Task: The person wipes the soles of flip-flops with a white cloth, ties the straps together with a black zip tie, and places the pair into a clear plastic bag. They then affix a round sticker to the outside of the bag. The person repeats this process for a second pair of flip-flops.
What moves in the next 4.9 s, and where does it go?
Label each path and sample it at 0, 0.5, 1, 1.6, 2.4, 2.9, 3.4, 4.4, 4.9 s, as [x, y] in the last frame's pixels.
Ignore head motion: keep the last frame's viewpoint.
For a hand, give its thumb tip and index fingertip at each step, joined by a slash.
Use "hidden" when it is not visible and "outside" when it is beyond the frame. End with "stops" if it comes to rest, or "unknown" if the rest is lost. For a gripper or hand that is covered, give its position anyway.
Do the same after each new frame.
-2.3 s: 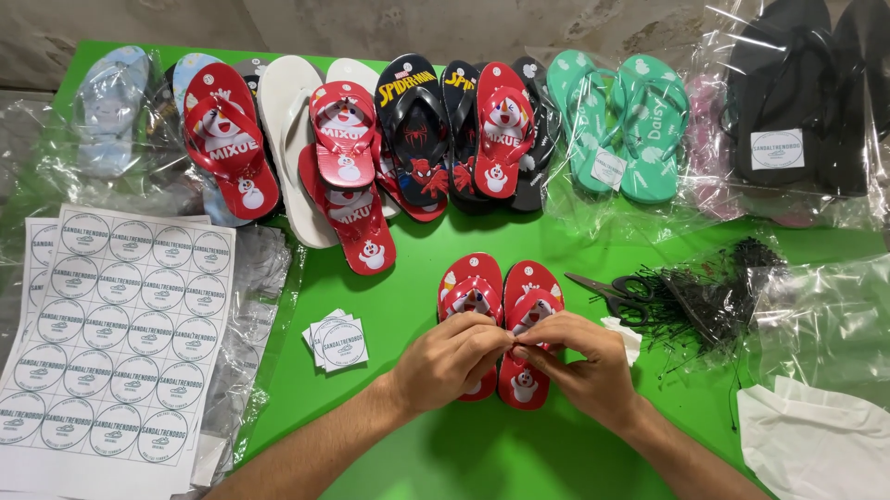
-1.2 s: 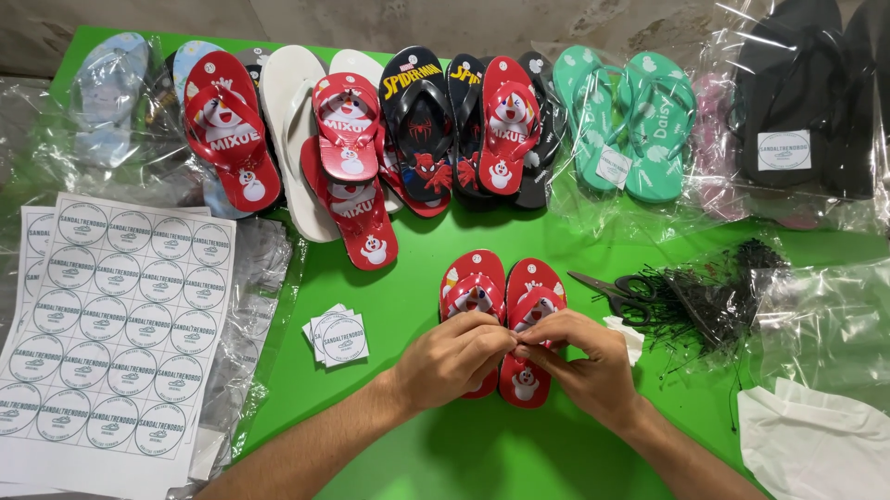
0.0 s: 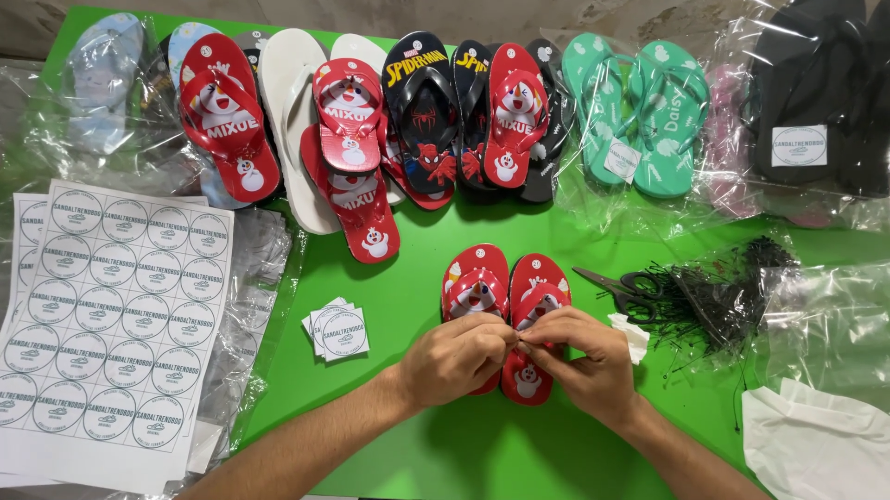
clear plastic bag with white header: [833, 332] [833, 332] [833, 332] [833, 332] [833, 332] [857, 355] [858, 352] [742, 284] [633, 221]
left hand: [510, 347]/[497, 354] [508, 346]/[498, 352] [509, 348]/[498, 352] [507, 364]/[503, 346] [446, 376]/[444, 345] [376, 426]/[374, 408] [377, 423]/[378, 408] [440, 409]/[447, 384] [522, 350]/[489, 257]
right hand: [522, 349]/[523, 336] [523, 352]/[524, 336] [523, 349]/[523, 335] [569, 341]/[572, 339] [869, 418]/[865, 391] outside outside unknown

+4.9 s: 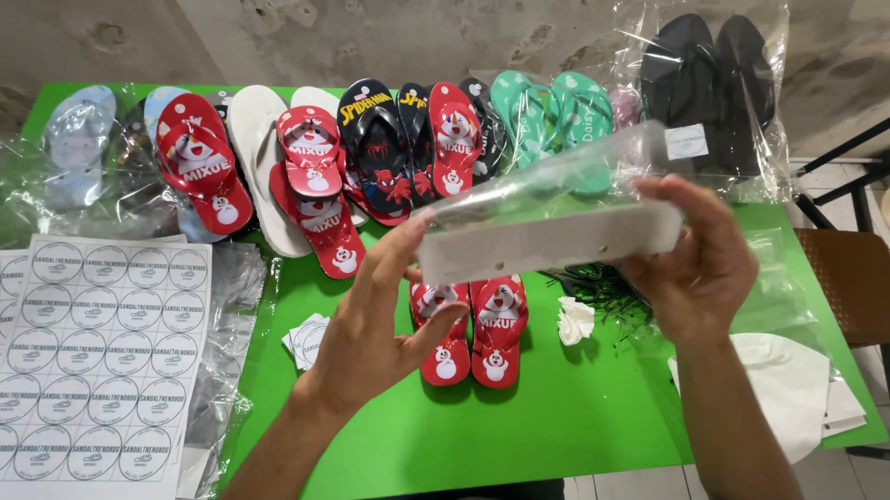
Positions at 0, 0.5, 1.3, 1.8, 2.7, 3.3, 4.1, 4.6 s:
clear plastic bag with white header: [542, 201] [489, 268] [479, 163] [486, 165] [485, 164] [488, 164] [488, 168] [483, 178]
left hand: [462, 308]/[420, 228] [434, 331]/[416, 277] [414, 247]/[414, 202] [415, 258]/[414, 226] [411, 256]/[421, 221] [415, 253]/[420, 226] [405, 253]/[410, 229] [399, 250]/[398, 231]
right hand: [632, 253]/[668, 189] [565, 319]/[558, 260] [536, 251]/[544, 213] [536, 254]/[536, 224] [532, 265]/[547, 218] [537, 259]/[547, 217] [531, 272]/[540, 229] [519, 288]/[525, 241]

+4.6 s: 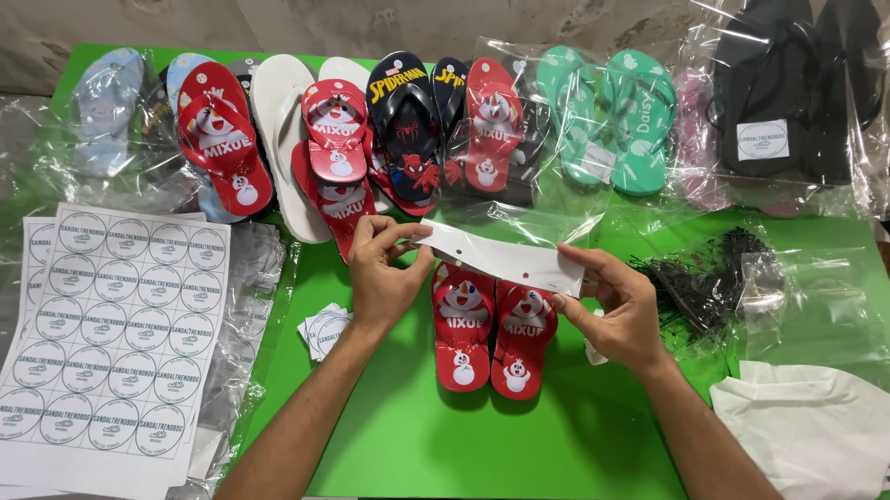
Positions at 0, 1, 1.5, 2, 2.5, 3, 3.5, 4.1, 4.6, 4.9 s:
clear plastic bag with white header: [521, 174] [513, 166] [521, 167] [529, 164] [524, 169] [541, 167] [539, 165] [484, 158] [454, 189] [449, 186]
left hand: [423, 248]/[424, 228] [442, 255]/[438, 268] [456, 262]/[432, 285] [472, 278]/[440, 282] [434, 262]/[427, 267] [447, 256]/[438, 244] [433, 241]/[435, 237] [451, 274]/[465, 228] [450, 321]/[448, 247] [448, 325]/[436, 242]
right hand: [552, 300]/[563, 249] [575, 264]/[576, 244] [579, 262]/[576, 243] [577, 264]/[597, 251] [565, 273]/[584, 265] [573, 273]/[592, 261] [583, 278]/[598, 256] [583, 280]/[588, 237] [550, 311]/[575, 228] [546, 309]/[589, 221]

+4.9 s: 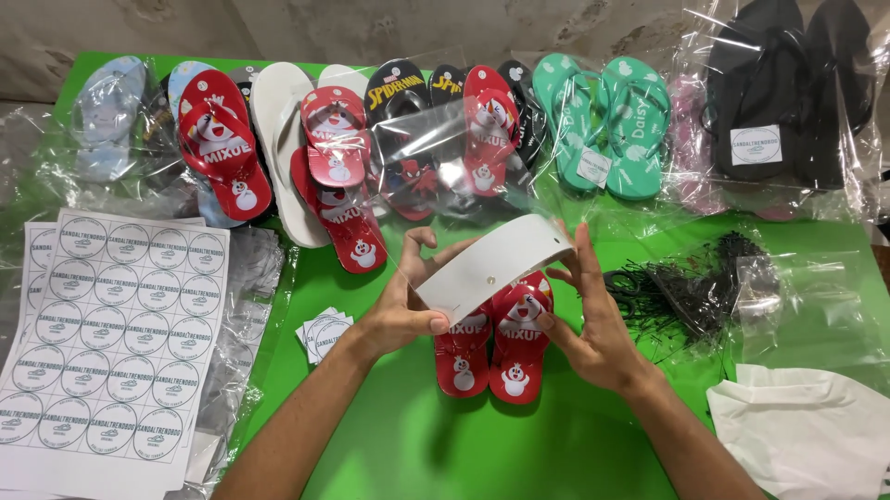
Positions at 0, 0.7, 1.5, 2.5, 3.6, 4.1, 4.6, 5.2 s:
pair of red Mixue flip-flops: [492, 331] [492, 328] [501, 329] [512, 354] [504, 320] [515, 301] [500, 297] [479, 295]
clear plastic bag with white header: [445, 192] [381, 164] [381, 167] [374, 178] [458, 243] [469, 245] [478, 266] [472, 286]
left hand: [444, 329]/[433, 246] [433, 300]/[410, 230] [435, 318]/[409, 216] [419, 311]/[427, 212] [480, 388]/[479, 253] [515, 408]/[527, 373] [523, 427]/[534, 394] [508, 431]/[550, 357]
right hand: [541, 314]/[583, 226] [500, 337]/[504, 328] [493, 330]/[524, 329] [534, 341]/[544, 351] [527, 331]/[521, 316] [529, 326]/[528, 312] [504, 303]/[515, 308] [495, 285]/[502, 294]

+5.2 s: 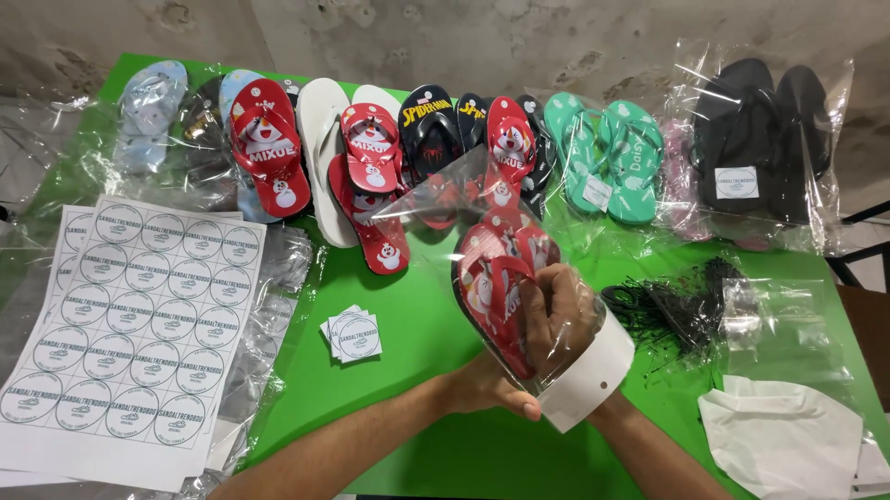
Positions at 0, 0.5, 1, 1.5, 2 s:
pair of red Mixue flip-flops: [510, 292] [518, 285] [535, 277] [504, 315] [504, 324]
clear plastic bag with white header: [503, 285] [538, 329] [556, 330] [534, 362] [535, 370]
left hand: [540, 413]/[571, 352] [556, 442]/[577, 427] [507, 356]/[546, 333] [452, 254]/[469, 236] [459, 274]/[468, 262]
right hand: [530, 280]/[532, 291] [531, 272]/[529, 284] [548, 269]/[549, 278] [494, 318]/[517, 309] [499, 363]/[510, 308]

